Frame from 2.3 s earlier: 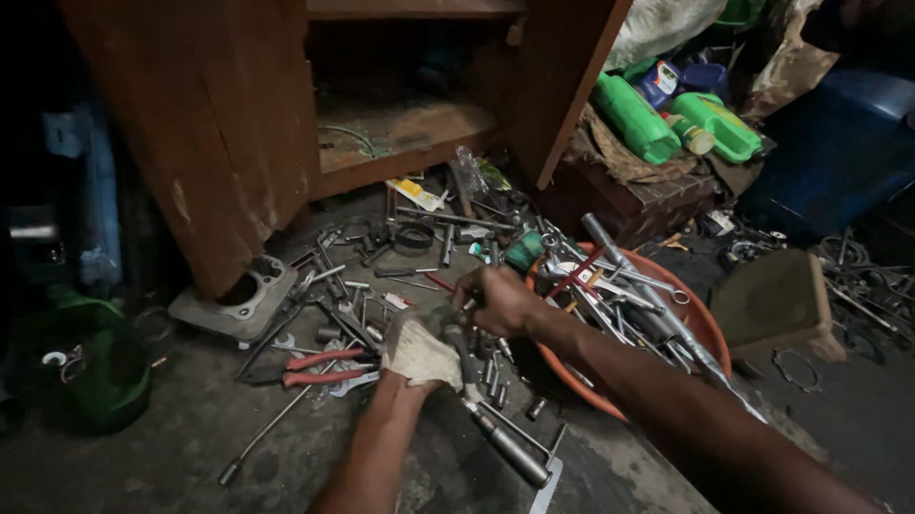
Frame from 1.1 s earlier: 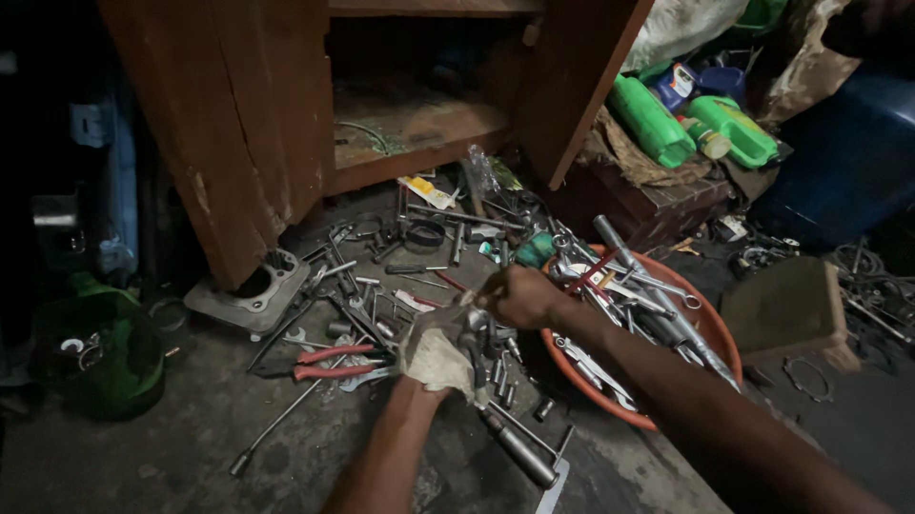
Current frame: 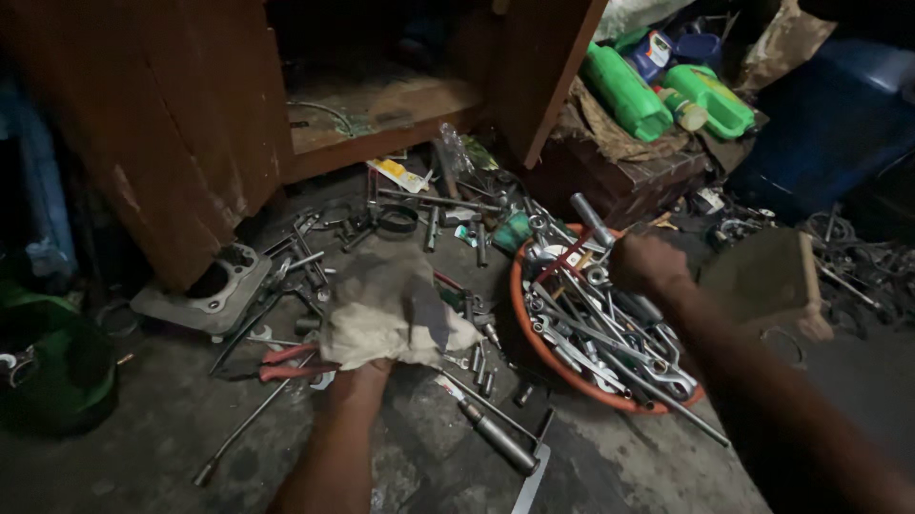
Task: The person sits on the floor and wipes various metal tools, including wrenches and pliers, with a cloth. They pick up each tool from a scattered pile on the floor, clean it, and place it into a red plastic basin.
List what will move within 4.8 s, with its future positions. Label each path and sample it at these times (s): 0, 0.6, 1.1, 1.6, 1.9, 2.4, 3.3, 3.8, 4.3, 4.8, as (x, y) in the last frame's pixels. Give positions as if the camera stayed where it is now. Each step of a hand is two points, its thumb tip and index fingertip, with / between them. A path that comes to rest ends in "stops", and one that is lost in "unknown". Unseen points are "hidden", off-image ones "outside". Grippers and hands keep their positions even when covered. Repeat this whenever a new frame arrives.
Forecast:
dirty off-white cloth: (389, 307) (349, 318) (340, 336) (362, 334) (347, 333) (370, 341) (387, 323) (379, 330) (390, 341) (375, 334)
green-handled pliers: (450, 297) (450, 297) (447, 291) (382, 307) (393, 353) (420, 362) (416, 312) (418, 311) (525, 279) (605, 281)
left hand: (393, 286)/(396, 267) (370, 296)/(368, 283) (384, 312)/(386, 297) (392, 320)/(385, 313) (388, 315)/(381, 311) (399, 315)/(393, 309) (417, 304)/(411, 294) (419, 319)/(414, 308) (406, 337)/(402, 324) (394, 341)/(390, 329)
right hand: (614, 263)/(621, 260) (474, 303)/(482, 294) (457, 315)/(465, 305) (406, 301)/(419, 302) (445, 329)/(460, 320) (463, 356)/(461, 340) (408, 313)/(414, 299) (432, 307)/(440, 278) (527, 287)/(530, 279) (606, 296)/(598, 286)

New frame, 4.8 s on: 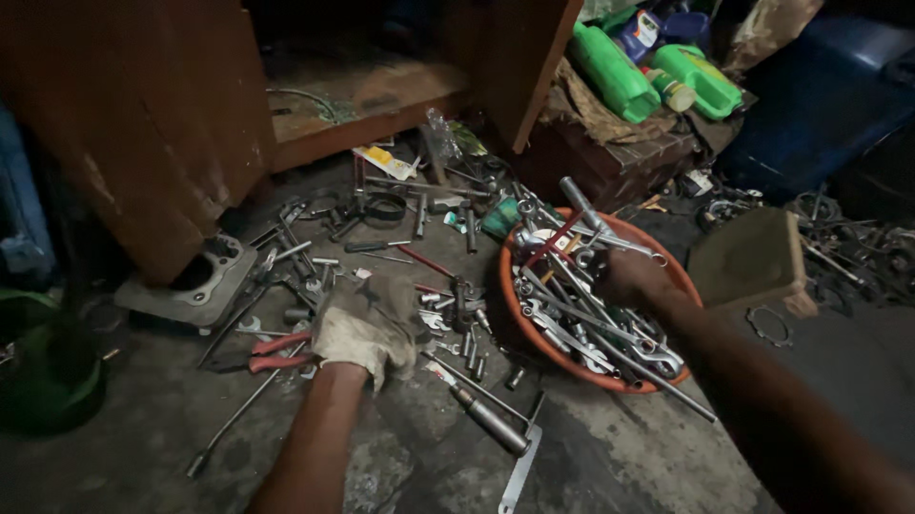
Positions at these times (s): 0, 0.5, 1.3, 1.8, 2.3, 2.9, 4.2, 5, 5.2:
dirty off-white cloth: (367, 323) (350, 318) (336, 325) (356, 320) (386, 309) (400, 315) (382, 329) (362, 325) (368, 320)
green-handled pliers: (598, 267) (604, 293) stops
small steel wrench: hidden (438, 297) (414, 309) (438, 295) (418, 292) (452, 295) (414, 309) stops
left hand: (386, 330)/(382, 318) (374, 328)/(361, 298) (361, 327)/(353, 301) (387, 327)/(377, 304) (428, 322)/(406, 292) (402, 277)/(413, 274) (399, 292)/(412, 297) (372, 273)/(396, 280) (391, 283)/(404, 281)
right hand: (598, 282)/(591, 272) (492, 298)/(495, 286) (437, 310)/(433, 304) (421, 280)/(439, 277) (420, 291)/(426, 302) (471, 302)/(476, 288) (412, 332)/(415, 301) (410, 297)/(426, 308) (410, 283)/(427, 319)

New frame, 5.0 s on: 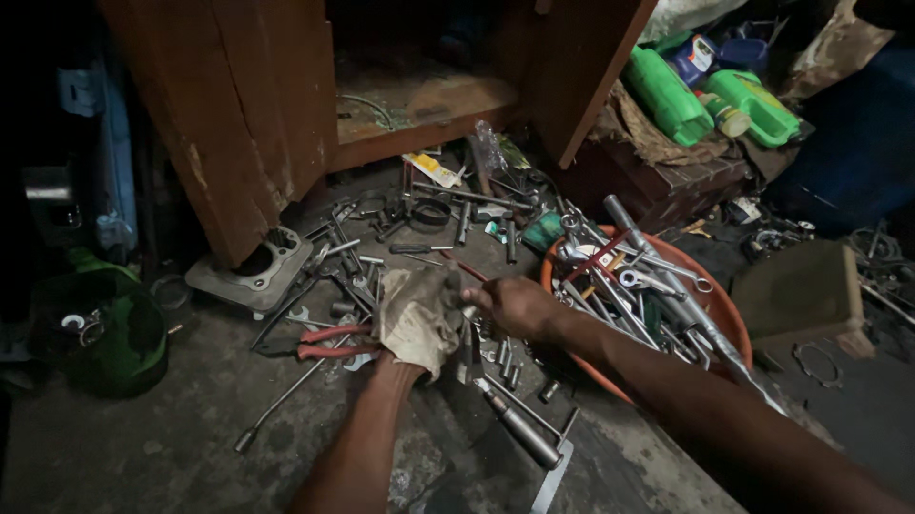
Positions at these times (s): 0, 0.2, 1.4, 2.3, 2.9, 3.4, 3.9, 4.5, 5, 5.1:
dirty off-white cloth: (419, 317) (423, 313) (381, 314) (372, 329) (387, 314) (445, 297) (383, 299) (401, 307) (428, 331) (456, 332)
large open-end wrench: (458, 342) (458, 342) (458, 342) (432, 344) (482, 311) (469, 284) (418, 323) (443, 338) (449, 318) (449, 308)
left hand: (432, 268)/(453, 276) (447, 279)/(458, 279) (404, 302)/(396, 292) (379, 313)/(372, 302) (399, 300)/(390, 291) (475, 277)/(471, 271) (408, 279)/(407, 279) (407, 278)/(422, 277) (443, 294)/(455, 296) (458, 288)/(465, 287)
right hand: (465, 294)/(475, 307) (465, 281)/(475, 317) (535, 310)/(546, 304) (446, 343)/(449, 335) (492, 298)/(508, 296) (476, 285)/(486, 289) (490, 326)/(497, 335) (504, 298)/(512, 309) (442, 291)/(454, 267) (430, 287)/(443, 259)

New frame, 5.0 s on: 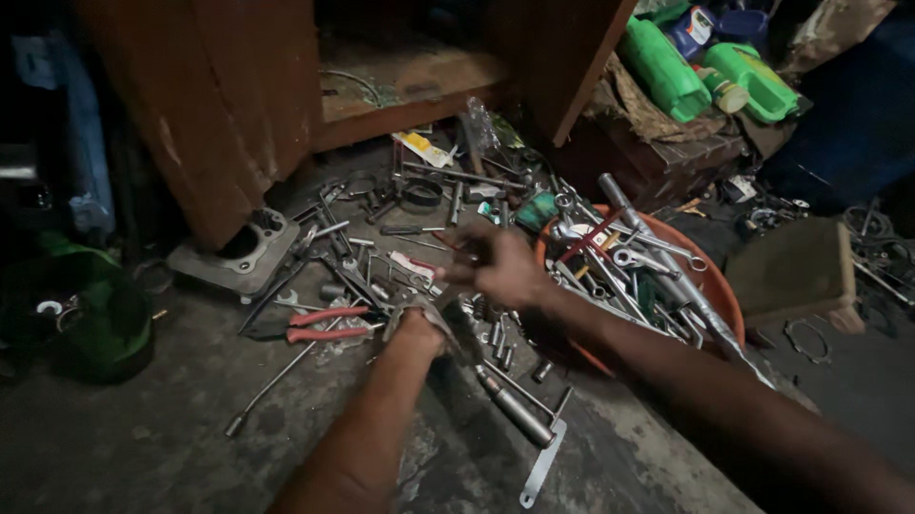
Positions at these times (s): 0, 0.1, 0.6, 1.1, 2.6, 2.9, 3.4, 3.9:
dirty off-white cloth: (426, 314) (454, 315) (476, 316) (454, 321) (371, 266) (400, 269) (378, 283) (347, 304)
large open-end wrench: (448, 300) (447, 290) (468, 241) (507, 198) hidden hidden hidden hidden
shiny open-end wrench: hidden hidden hidden hidden (467, 312) (467, 312) (467, 312) (428, 298)
left hand: (441, 277)/(453, 279) (456, 271)/(464, 269) (474, 270)/(493, 271) (451, 266)/(466, 271) (377, 263)/(387, 253) (404, 253)/(420, 246) (378, 250)/(404, 253) (327, 261)/(365, 258)
right hand: (440, 272)/(452, 247) (427, 267)/(441, 239) (467, 267)/(465, 262) (489, 205)/(485, 220) (640, 277)/(644, 266) (627, 290)/(633, 282) (517, 308)/(516, 298) (454, 319)/(451, 309)

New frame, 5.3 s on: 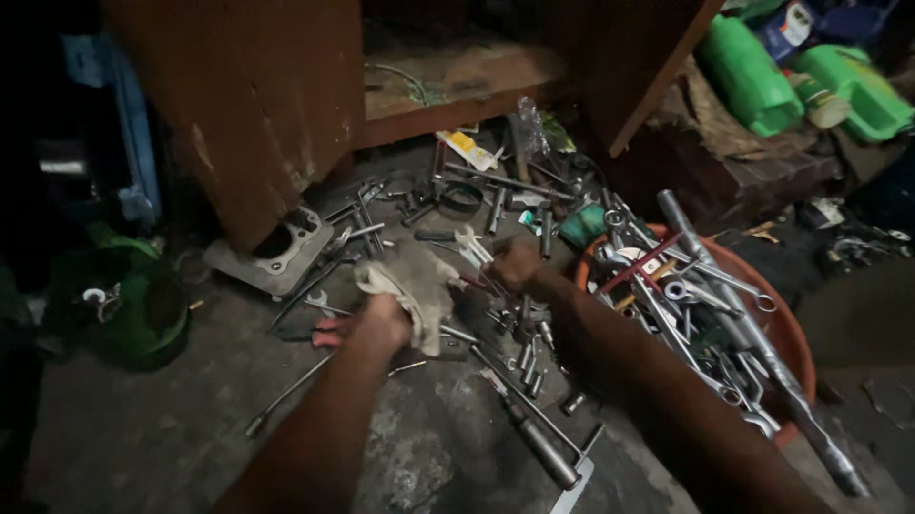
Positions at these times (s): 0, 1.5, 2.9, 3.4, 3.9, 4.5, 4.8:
dirty off-white cloth: (412, 286) (459, 286) (493, 311) (493, 347) (504, 325) (483, 319) (454, 327)
shiny open-end wrench: (476, 253) (528, 317) (559, 314) (536, 292) (593, 272) (611, 271) (658, 266)
long steel open-end wrench: (469, 257) (498, 307) (512, 287) (516, 307) (554, 297) (539, 293) (569, 283)
left hand: (400, 251)/(435, 259) (468, 259)/(481, 259) (493, 279)/(524, 292) (521, 307)/(522, 315) (513, 285)/(535, 302) (485, 286)/(507, 286) (476, 294)/(497, 300)
right hand: (484, 270)/(490, 267) (506, 325)/(529, 334) (525, 308)/(537, 322) (520, 294)/(534, 310) (569, 275)/(581, 298) (583, 263)/(594, 282) (619, 255)/(618, 284)

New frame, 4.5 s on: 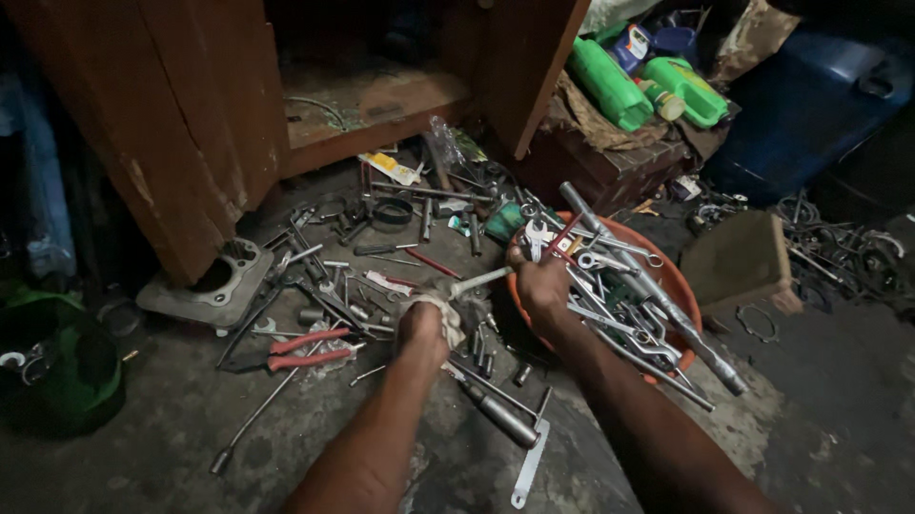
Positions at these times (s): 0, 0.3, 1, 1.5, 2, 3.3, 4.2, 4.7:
dirty off-white cloth: (433, 317) (408, 325) (411, 318) (424, 303) (406, 292) (425, 321) (447, 328) (433, 332)
shiny open-end wrench: (536, 243) (570, 232) (506, 257) (534, 255) (698, 276) (482, 278) (490, 265) (524, 234)
long steel open-end wrench: (480, 281) (505, 269) (454, 285) (489, 284) hidden hidden hidden hidden
left hand: (431, 286)/(451, 284) (425, 290)/(444, 294) (419, 298)/(420, 297) (450, 291)/(452, 298) (415, 267)/(418, 280) (422, 293)/(432, 290) (458, 287)/(464, 305) (423, 298)/(422, 323)
right hand: (514, 249)/(525, 265) (542, 238)/(544, 263) (487, 266)/(502, 275) (518, 265)/(532, 287) (668, 290)/(671, 268) (462, 290)/(470, 304) (482, 283)/(483, 287) (499, 248)/(502, 252)

